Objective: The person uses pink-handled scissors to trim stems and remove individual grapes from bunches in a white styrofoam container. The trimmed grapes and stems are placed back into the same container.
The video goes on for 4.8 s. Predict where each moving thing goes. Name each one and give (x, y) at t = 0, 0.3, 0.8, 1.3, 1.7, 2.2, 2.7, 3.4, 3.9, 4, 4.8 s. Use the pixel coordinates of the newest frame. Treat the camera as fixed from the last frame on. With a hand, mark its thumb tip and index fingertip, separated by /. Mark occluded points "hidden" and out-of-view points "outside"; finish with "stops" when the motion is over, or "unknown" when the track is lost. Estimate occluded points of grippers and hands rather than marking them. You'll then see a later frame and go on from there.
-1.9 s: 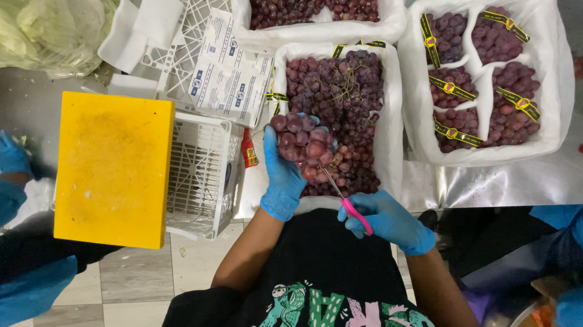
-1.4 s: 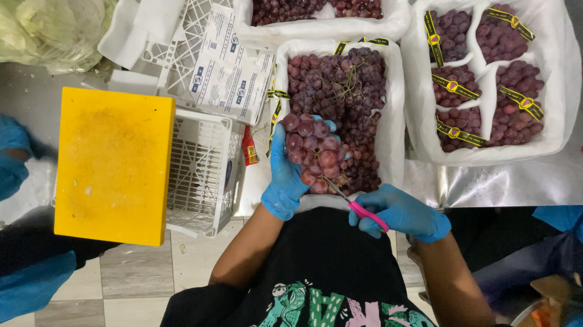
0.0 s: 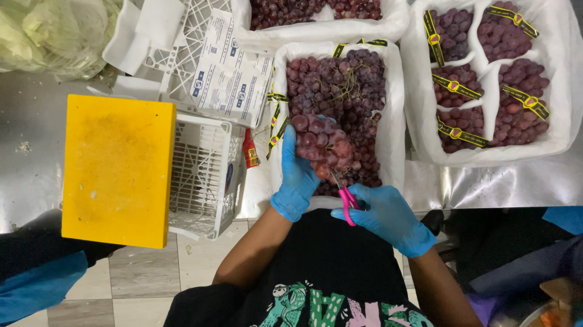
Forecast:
pink-handled scissors: (344, 194) (349, 194) (344, 187) (339, 183) (344, 187) (343, 180) (357, 182) (362, 176) (357, 183) stops
bunch of red grapes: (322, 145) (324, 141) (324, 136) (325, 136) (319, 130) (325, 134) (333, 128) (340, 137) (326, 134) (324, 135) (327, 148)
left hand: (287, 132)/(314, 120) (292, 130)/(313, 123) (295, 121)/(314, 115) (304, 121)/(318, 115) (294, 116)/(310, 111) (298, 126)/(308, 118) (306, 135)/(313, 102) (331, 142)/(329, 117) (304, 135)/(309, 112) (295, 136)/(304, 113) (298, 152)/(313, 124)
right hand: (338, 217)/(354, 206) (344, 217)/(348, 209) (341, 205)/(342, 204) (334, 198)/(343, 199) (340, 203)/(340, 204) (339, 195)/(335, 190) (353, 205)/(351, 192) (352, 197)/(373, 180) (352, 203)/(348, 199) (347, 208)/(346, 199) (348, 206)/(360, 195)

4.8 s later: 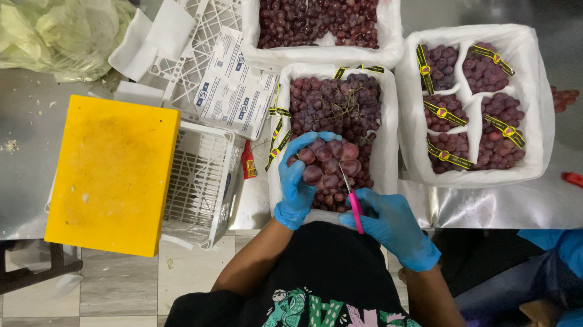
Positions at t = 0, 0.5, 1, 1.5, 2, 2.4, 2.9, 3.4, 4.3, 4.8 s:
pink-handled scissors: (352, 198) (344, 202) (340, 196) (338, 197) (334, 191) (344, 204) (345, 206) (342, 203) (345, 196) (346, 198)
bunch of red grapes: (327, 162) (318, 159) (319, 164) (317, 162) (314, 160) (304, 169) (308, 175) (309, 173) (318, 166) (322, 162)
left hand: (300, 164)/(315, 138) (286, 151)/(304, 132) (299, 153)/(318, 139) (293, 149)/(310, 134) (282, 145)/(302, 127) (278, 149)/(301, 137) (293, 151)/(318, 140) (294, 148)/(320, 139) (287, 140)/(328, 146) (310, 162)/(313, 148)
right hand: (344, 219)/(355, 209) (336, 224)/(338, 215) (334, 214)/(350, 213) (329, 213)/(340, 215) (325, 207)/(332, 209) (340, 222)/(343, 227) (340, 226)/(346, 227) (336, 223)/(346, 222) (340, 211)/(346, 215) (349, 211)/(340, 217)

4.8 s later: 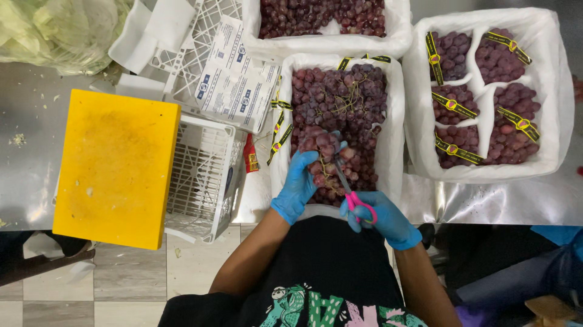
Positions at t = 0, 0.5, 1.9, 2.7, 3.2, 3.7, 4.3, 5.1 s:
pink-handled scissors: (350, 193) (345, 201) (351, 205) (352, 200) (345, 186) (342, 182) (342, 184) (347, 176)
bunch of red grapes: (326, 156) (326, 161) (319, 145) (324, 143) (329, 141) (333, 139) (327, 134) (332, 132)
left hand: (314, 156)/(317, 141) (314, 169)/(324, 145) (305, 150)/(317, 135) (309, 154)/(313, 140) (322, 164)/(321, 120) (324, 152)/(322, 126) (318, 140)/(312, 123) (323, 140)/(316, 120)
right hand: (352, 207)/(343, 212) (353, 212)/(340, 221) (347, 226)/(346, 220) (348, 221)/(345, 218) (335, 206)/(350, 205) (331, 201)/(343, 193) (329, 200)/(340, 201) (336, 191)/(348, 191)

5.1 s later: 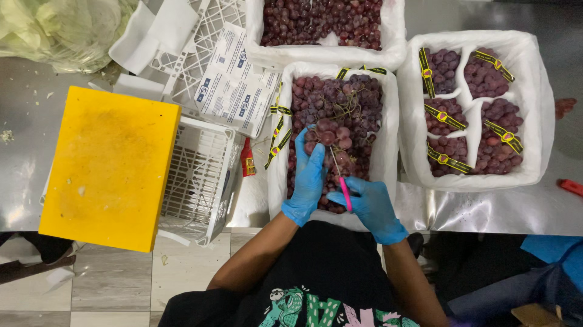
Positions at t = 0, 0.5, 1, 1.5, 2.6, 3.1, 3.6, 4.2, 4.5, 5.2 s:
pink-handled scissors: (343, 182) (341, 180) (339, 176) (336, 175) (339, 180) (347, 186) (354, 186) (352, 185) (357, 187) (359, 195)
bunch of red grapes: (329, 139) (321, 138) (321, 142) (322, 142) (325, 146) (331, 145) (341, 148) (339, 148) (340, 150) (341, 164)
left hand: (321, 146)/(313, 127) (316, 144)/(304, 127) (313, 149)/(304, 132) (310, 145)/(304, 130) (318, 144)/(314, 132) (312, 140)/(318, 130) (320, 142)/(330, 127) (330, 142)/(332, 130) (331, 144)/(333, 135) (340, 157)/(344, 150)
right hand: (331, 197)/(343, 197) (353, 182)/(331, 198) (358, 172)/(329, 190) (350, 174)/(328, 192) (330, 192)/(333, 195) (361, 194)/(352, 210) (358, 188)/(346, 203) (341, 202)/(350, 200) (348, 207)/(357, 198) (354, 212)/(362, 216)

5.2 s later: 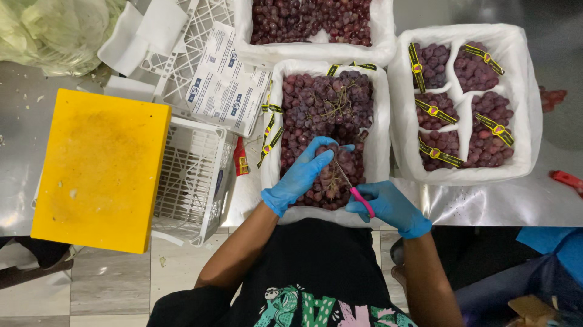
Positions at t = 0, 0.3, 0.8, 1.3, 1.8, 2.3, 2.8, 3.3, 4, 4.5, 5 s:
pink-handled scissors: (353, 191) (349, 191) (346, 189) (349, 187) (343, 188) (342, 187) (343, 190) (351, 182) (343, 196) (331, 201) (337, 188)
bunch of red grapes: (334, 161) (333, 163) (332, 165) (329, 168) (322, 156) (321, 159) (324, 169) (320, 160) (320, 177) (319, 168) (327, 168)
left hand: (333, 153)/(337, 146) (331, 156)/(337, 149) (327, 156)/(332, 150) (332, 172)/(334, 156) (324, 159)/(324, 150) (327, 168)/(327, 150) (326, 174)/(328, 164) (324, 156)/(327, 149) (319, 169)/(329, 160) (313, 160)/(323, 151) (319, 156)/(332, 149)
right hand: (348, 208)/(356, 212) (343, 208)/(351, 212) (338, 199)/(344, 211) (342, 196)/(345, 203) (333, 201)/(340, 207) (331, 200)/(340, 204) (331, 200)/(338, 206) (343, 193)/(348, 199) (336, 208)/(338, 214) (329, 208)/(323, 220) (330, 197)/(329, 203)

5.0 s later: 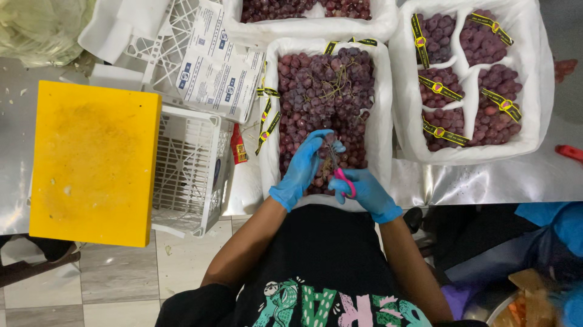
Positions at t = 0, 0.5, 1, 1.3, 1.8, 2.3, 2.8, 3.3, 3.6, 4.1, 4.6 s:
pink-handled scissors: (339, 173) (361, 165) (355, 177) (348, 181) (344, 181) (344, 180) (343, 180) (344, 174) (350, 170) (334, 189) (335, 179)
bunch of red grapes: (328, 152) (343, 139) (339, 147) (333, 150) (333, 151) (333, 162) (333, 154) (331, 160) (321, 156) (322, 152) (328, 155)
left hand: (320, 141)/(333, 132) (345, 160)/(348, 151) (336, 156)/(338, 147) (333, 159)/(334, 152) (333, 161)/(333, 157) (330, 163)/(329, 157) (329, 165)/(332, 159) (333, 169)/(334, 167) (318, 151)/(324, 149) (314, 143)/(325, 137) (325, 149)/(333, 144)
right hand: (332, 182)/(331, 188) (363, 172)/(353, 179) (353, 189)/(346, 192) (349, 191)/(341, 198) (343, 187)/(333, 196) (338, 190)/(337, 195) (343, 186)/(336, 196) (348, 181)/(336, 191) (347, 177)/(339, 185) (326, 205)/(332, 207) (324, 192)/(341, 185)

